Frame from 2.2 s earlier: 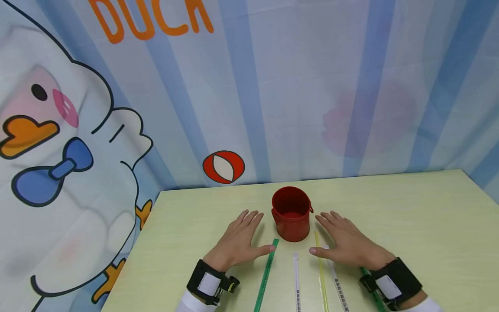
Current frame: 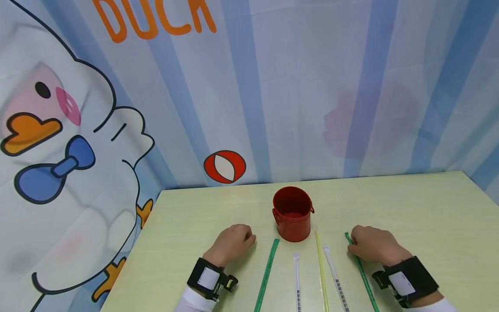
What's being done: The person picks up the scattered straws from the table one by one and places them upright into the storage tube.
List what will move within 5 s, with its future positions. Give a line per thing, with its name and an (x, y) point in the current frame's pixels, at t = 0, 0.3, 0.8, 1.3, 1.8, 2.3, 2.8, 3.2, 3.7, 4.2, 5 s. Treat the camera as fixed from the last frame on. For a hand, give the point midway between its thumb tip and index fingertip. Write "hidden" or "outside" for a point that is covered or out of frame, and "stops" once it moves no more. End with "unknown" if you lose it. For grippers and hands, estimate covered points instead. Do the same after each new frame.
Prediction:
green wrapped straw: (363, 276) (363, 272) (357, 262) (350, 253) (339, 225) (327, 193) (323, 167) (317, 167) (311, 183) (308, 190) (305, 194)
right hand: (346, 243) (344, 237) (338, 227) (335, 212) (331, 192) (328, 168) (330, 149) (324, 150) (316, 165) (312, 172) (309, 178)

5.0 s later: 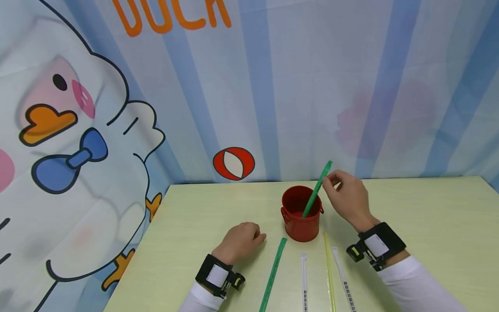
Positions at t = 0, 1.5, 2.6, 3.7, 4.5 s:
green wrapped straw: (271, 279) (271, 279) (271, 279) (265, 273) (262, 263)
left hand: (261, 233) (265, 237) (275, 253) (266, 245) (262, 228)
right hand: (319, 179) (346, 230) stops

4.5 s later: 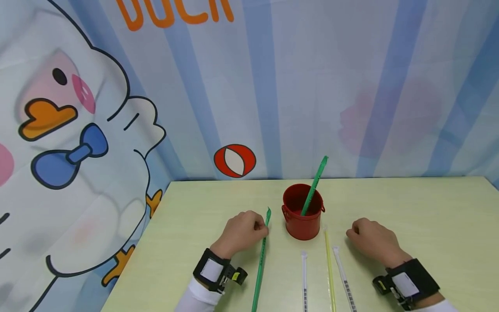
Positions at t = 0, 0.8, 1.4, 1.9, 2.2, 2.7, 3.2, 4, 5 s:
green wrapped straw: (262, 261) (262, 234) (262, 210) (261, 187) (262, 181) (262, 176) (271, 186) (280, 194) (283, 196)
left hand: (263, 226) (255, 199) (251, 182) (246, 169) (246, 165) (248, 165) (258, 174) (270, 184) (273, 189)

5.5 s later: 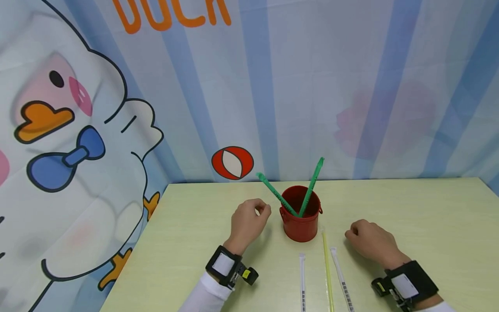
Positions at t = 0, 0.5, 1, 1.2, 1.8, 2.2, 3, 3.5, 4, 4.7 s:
white wrapped straw: (343, 284) (343, 284) (343, 284) (343, 284) (343, 284) (344, 285) (344, 285) (347, 280) (346, 274) (345, 260)
left hand: (268, 205) (266, 226) (266, 234) stops
right hand: (346, 231) (346, 231) (346, 232) (344, 234) (334, 248) (333, 254) (331, 257) (334, 253) (335, 245) (336, 224)

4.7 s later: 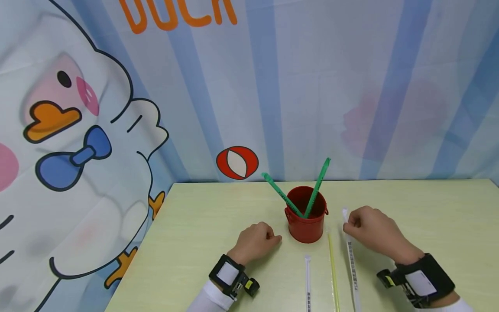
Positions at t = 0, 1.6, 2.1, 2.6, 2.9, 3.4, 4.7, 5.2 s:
white wrapped straw: (352, 262) (345, 206) (340, 181) (342, 170) (340, 172) (333, 181) (324, 196) (322, 196)
right hand: (342, 225) (344, 175) (345, 157) (349, 150) (346, 152) (338, 160) (326, 178) (324, 180)

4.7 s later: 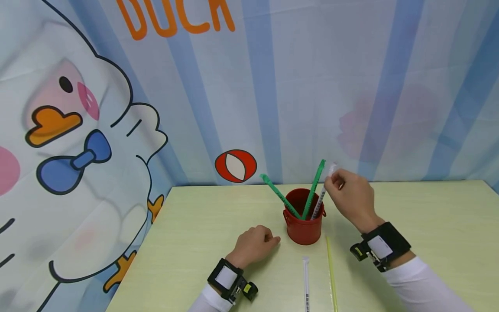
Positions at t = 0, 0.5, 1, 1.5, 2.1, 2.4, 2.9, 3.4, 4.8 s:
left hand: (272, 237) (272, 237) (272, 238) (272, 238) (272, 238) (272, 238) (272, 238) (282, 242) (296, 272)
right hand: (323, 180) (321, 182) (326, 187) (335, 203) (341, 228) (340, 233) (341, 236) stops

